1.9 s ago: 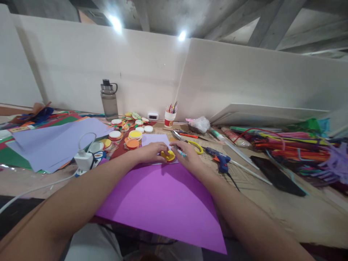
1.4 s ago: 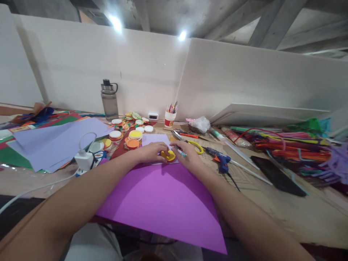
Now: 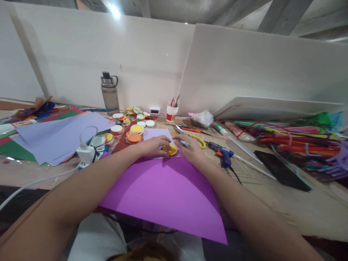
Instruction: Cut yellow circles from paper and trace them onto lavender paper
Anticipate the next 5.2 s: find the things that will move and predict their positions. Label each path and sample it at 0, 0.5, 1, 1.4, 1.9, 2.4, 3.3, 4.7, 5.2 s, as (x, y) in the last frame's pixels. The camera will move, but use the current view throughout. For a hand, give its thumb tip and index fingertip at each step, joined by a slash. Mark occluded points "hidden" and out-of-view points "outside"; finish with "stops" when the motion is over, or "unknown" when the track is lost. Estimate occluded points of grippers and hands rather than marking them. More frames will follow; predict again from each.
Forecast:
yellow paper circle: (171, 150) (171, 150) (170, 139) (172, 143) (168, 135) (164, 137) (158, 130) (157, 133) (157, 134)
teal pen: (184, 144) (184, 144) (198, 135) (197, 133) (193, 138) (190, 138) (184, 143) (185, 138) (184, 146)
small lavender sheet: (160, 142) (160, 142) (160, 142) (160, 142) (160, 142) (160, 142) (160, 142) (161, 146) (162, 153)
left hand: (168, 155)/(171, 152) (169, 156)/(170, 152) (171, 144)/(170, 140) (171, 147)/(172, 142) (170, 139)/(168, 134) (166, 141)/(165, 133) (162, 133)/(158, 126) (161, 136)/(157, 131) (157, 139)/(158, 131)
right hand: (175, 140)/(172, 141) (174, 141)/(171, 141) (185, 131)/(181, 134) (185, 130)/(181, 135) (184, 133)/(181, 132) (181, 134)/(178, 136) (175, 139)/(171, 137) (175, 145)/(179, 142) (176, 143)/(175, 140)

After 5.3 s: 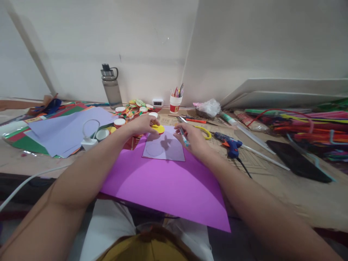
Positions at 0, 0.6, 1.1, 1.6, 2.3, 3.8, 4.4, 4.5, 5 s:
yellow paper circle: (158, 129) (157, 135) (158, 135) (158, 134) (172, 130) (172, 128) (173, 129) (172, 130) (171, 135)
teal pen: (184, 138) (180, 144) (181, 143) (182, 140) (192, 131) (187, 137) (188, 135) (186, 137) (182, 144)
left hand: (156, 134)/(159, 126) (155, 141)/(159, 131) (155, 142)/(158, 133) (157, 140)/(159, 130) (172, 137)/(179, 122) (173, 121)/(174, 127) (161, 127)/(158, 131) (161, 125)/(158, 130) (172, 141)/(173, 133)
right hand: (175, 134)/(174, 130) (170, 141)/(169, 141) (171, 141)/(169, 141) (173, 136)/(172, 135) (177, 130)/(180, 125) (173, 131)/(176, 129) (177, 130)/(179, 129) (176, 130)/(177, 129) (177, 142)/(173, 138)

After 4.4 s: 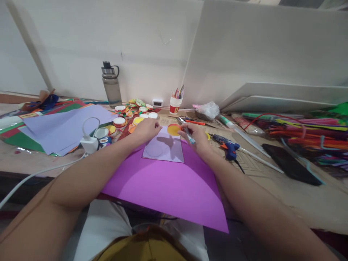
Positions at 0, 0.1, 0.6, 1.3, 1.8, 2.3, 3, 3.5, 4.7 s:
yellow paper circle: (174, 130) (173, 131) (171, 136) (172, 138) stops
teal pen: (189, 136) (186, 138) (182, 145) (185, 141) (196, 127) (198, 127) (193, 128) stops
left hand: (162, 127)/(158, 131) (161, 125)/(158, 130) (172, 142)/(173, 134) (174, 142)/(173, 133) (175, 142)/(173, 134) (174, 142)/(173, 135) (172, 143)/(173, 134) (174, 142)/(174, 136) (175, 140)/(175, 137)
right hand: (178, 131)/(179, 130) (177, 131)/(177, 130) (177, 142)/(173, 139) (183, 138)/(177, 134) (185, 123)/(183, 129) (187, 123)/(184, 126) (183, 128)/(182, 130) (184, 128)/(183, 131) (184, 129)/(182, 133)

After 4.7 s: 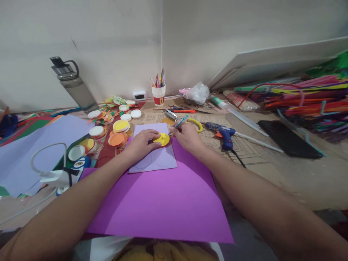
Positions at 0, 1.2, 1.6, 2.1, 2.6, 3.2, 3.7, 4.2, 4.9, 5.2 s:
teal pen: (180, 124) (179, 124) (179, 124) (179, 123) (180, 123) (179, 124) (176, 134) (174, 139) (186, 126) (182, 130)
right hand: (171, 127)/(171, 132) (171, 127)/(170, 132) (171, 128)/(170, 131) (171, 129)/(170, 131) (171, 129)/(172, 132) (171, 131)/(175, 138) (163, 143)/(165, 147) (163, 146)/(163, 148) (174, 135)/(175, 136) (172, 137)/(174, 138)

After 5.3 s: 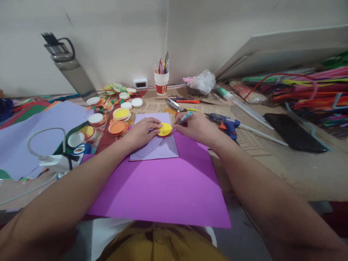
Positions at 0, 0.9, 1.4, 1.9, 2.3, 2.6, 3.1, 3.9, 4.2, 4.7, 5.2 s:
teal pen: (184, 119) (180, 126) (169, 138) (170, 139) (186, 122) (184, 127) (179, 126) (182, 123) (184, 122) (183, 114) (176, 108)
left hand: (160, 130)/(164, 129) (158, 129)/(165, 130) (157, 130)/(164, 133) (157, 130)/(165, 132) (160, 129)/(165, 130) (158, 129)/(164, 130) (162, 134)/(163, 133) (163, 135)/(164, 132) (161, 136)/(164, 134) (161, 137)/(164, 136) (167, 144)/(166, 136)
right hand: (174, 126)/(175, 128) (165, 134)/(166, 136) (158, 139)/(157, 141) (160, 139)/(162, 144) (166, 128)/(168, 130) (168, 124)/(165, 123) (168, 124)/(164, 124) (169, 123)/(165, 123) (169, 122)/(166, 121) (170, 117)/(168, 120) (168, 114)/(172, 123)

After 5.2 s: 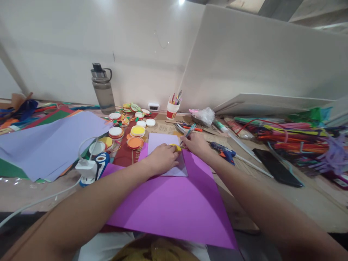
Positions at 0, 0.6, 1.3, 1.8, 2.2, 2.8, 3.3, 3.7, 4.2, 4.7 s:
teal pen: (189, 133) (181, 130) (171, 131) (177, 130) (179, 130) (183, 130) (188, 132) (178, 130) (167, 131) (164, 134)
left hand: (179, 162)/(177, 155) (181, 166)/(176, 155) (177, 165)/(176, 156) (180, 166)/(176, 155) (183, 167)/(178, 154) (182, 167)/(179, 154) (183, 168)/(179, 154) (185, 169)/(178, 155) (183, 168)/(177, 154) (182, 169)/(175, 159)
right hand: (181, 137)/(184, 144) (177, 135)/(179, 141) (167, 135)/(170, 141) (171, 135)/(173, 142) (172, 135)/(174, 143) (176, 136)/(177, 142) (182, 138)/(182, 144) (174, 134)/(176, 140) (166, 136)/(167, 139) (163, 139)/(165, 142)

